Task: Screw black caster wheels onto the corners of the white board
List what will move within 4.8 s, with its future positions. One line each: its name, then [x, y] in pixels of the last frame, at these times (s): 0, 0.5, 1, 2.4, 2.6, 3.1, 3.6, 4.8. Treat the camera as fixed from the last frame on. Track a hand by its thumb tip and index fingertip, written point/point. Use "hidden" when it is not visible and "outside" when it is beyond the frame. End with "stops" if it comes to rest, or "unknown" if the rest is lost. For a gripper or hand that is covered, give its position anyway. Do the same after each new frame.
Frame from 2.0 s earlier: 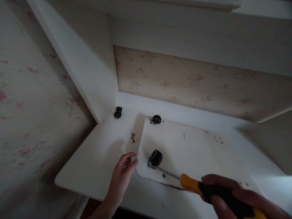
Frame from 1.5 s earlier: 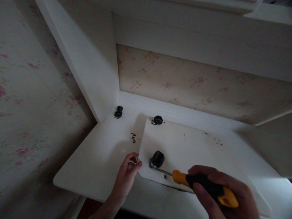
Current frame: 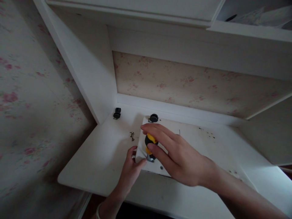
yellow and black screwdriver: [151, 146] [154, 143] [154, 147] [155, 147] [157, 148] [153, 151] stops
left hand: [146, 157]/[140, 147] [145, 158]/[140, 146] [146, 158]/[140, 146] [145, 156]/[139, 146] [139, 152]/[138, 146] [138, 152]/[138, 146] [138, 152]/[137, 147] [128, 145]/[129, 145]
right hand: [151, 147]/[141, 131] [151, 146]/[142, 131] [155, 149]/[143, 134] [156, 155]/[147, 133] [155, 151]/[149, 135] [152, 156]/[146, 143] [152, 157]/[145, 143] [153, 160]/[146, 145]

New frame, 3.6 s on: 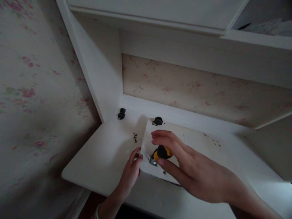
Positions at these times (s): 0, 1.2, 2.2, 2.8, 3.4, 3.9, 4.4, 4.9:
yellow and black screwdriver: [160, 153] [159, 155] [162, 154] [163, 156] [162, 152] [163, 153] [181, 167] [179, 172]
small dark screw: hidden hidden [134, 139] [133, 145] [140, 159] [142, 162] [146, 169] [149, 172]
left hand: [141, 154]/[141, 149] [131, 146]/[132, 146] [133, 142]/[134, 143] [133, 146]/[134, 147] [140, 160]/[142, 158] [141, 164]/[144, 163] [145, 170]/[148, 165] [148, 173]/[153, 168]
right hand: [160, 160]/[153, 145] [160, 163]/[154, 148] [164, 158]/[161, 151] [169, 160]/[161, 152] [160, 149]/[163, 137] [159, 147]/[163, 140] [183, 162]/[180, 158] [184, 169]/[182, 168]

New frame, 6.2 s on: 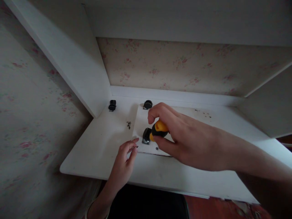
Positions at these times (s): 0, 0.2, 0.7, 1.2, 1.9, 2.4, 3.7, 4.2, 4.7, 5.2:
yellow and black screwdriver: [156, 132] [156, 125] [158, 132] [151, 132] [156, 128] [154, 133] [158, 135] [156, 133] [154, 135] [153, 131]
right hand: [157, 132]/[151, 124] [155, 124]/[151, 114] [153, 126]/[161, 123] [151, 127]/[149, 124] [152, 122]/[157, 119] [155, 130]/[157, 129] [164, 134]/[158, 131] [167, 133]/[155, 129] [151, 136]/[150, 129] [151, 133]/[145, 119]

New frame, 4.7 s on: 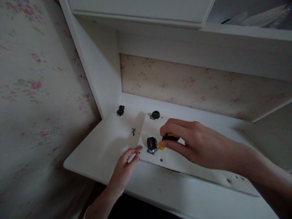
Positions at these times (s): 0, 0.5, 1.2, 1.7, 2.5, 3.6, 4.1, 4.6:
yellow and black screwdriver: [165, 142] [164, 138] [165, 139] [164, 139] [162, 139] [157, 141] [152, 139] [152, 140]
right hand: [163, 142]/[161, 136] [163, 140]/[157, 127] [163, 142]/[162, 128] [162, 141]/[159, 124] [163, 143]/[158, 126] [162, 145]/[156, 136] [149, 145]/[148, 130] [150, 144]/[145, 131]

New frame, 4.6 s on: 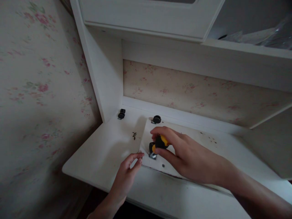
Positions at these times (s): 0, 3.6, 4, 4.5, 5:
small dark screw: [141, 158] [149, 154] [150, 151] [153, 150] [161, 149]
left hand: [142, 158]/[145, 155] [152, 155]/[149, 170] [154, 154]/[151, 166] [156, 153]/[155, 163] [146, 160]/[141, 160]

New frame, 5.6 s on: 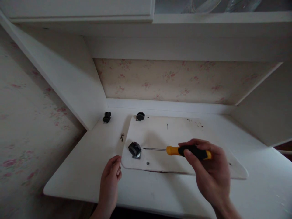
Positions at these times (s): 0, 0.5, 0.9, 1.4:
yellow and black screwdriver: [176, 151] [164, 144] [149, 138] [143, 135]
small dark screw: [145, 148] [139, 152] [138, 155] [137, 155]
left hand: [122, 160]/[120, 159] [122, 156]/[121, 155] [123, 156]/[125, 153] [123, 156]/[124, 153]
right hand: [187, 153]/[198, 150] [170, 141]/[174, 136] [151, 135]/[146, 126] [139, 130]/[135, 118]

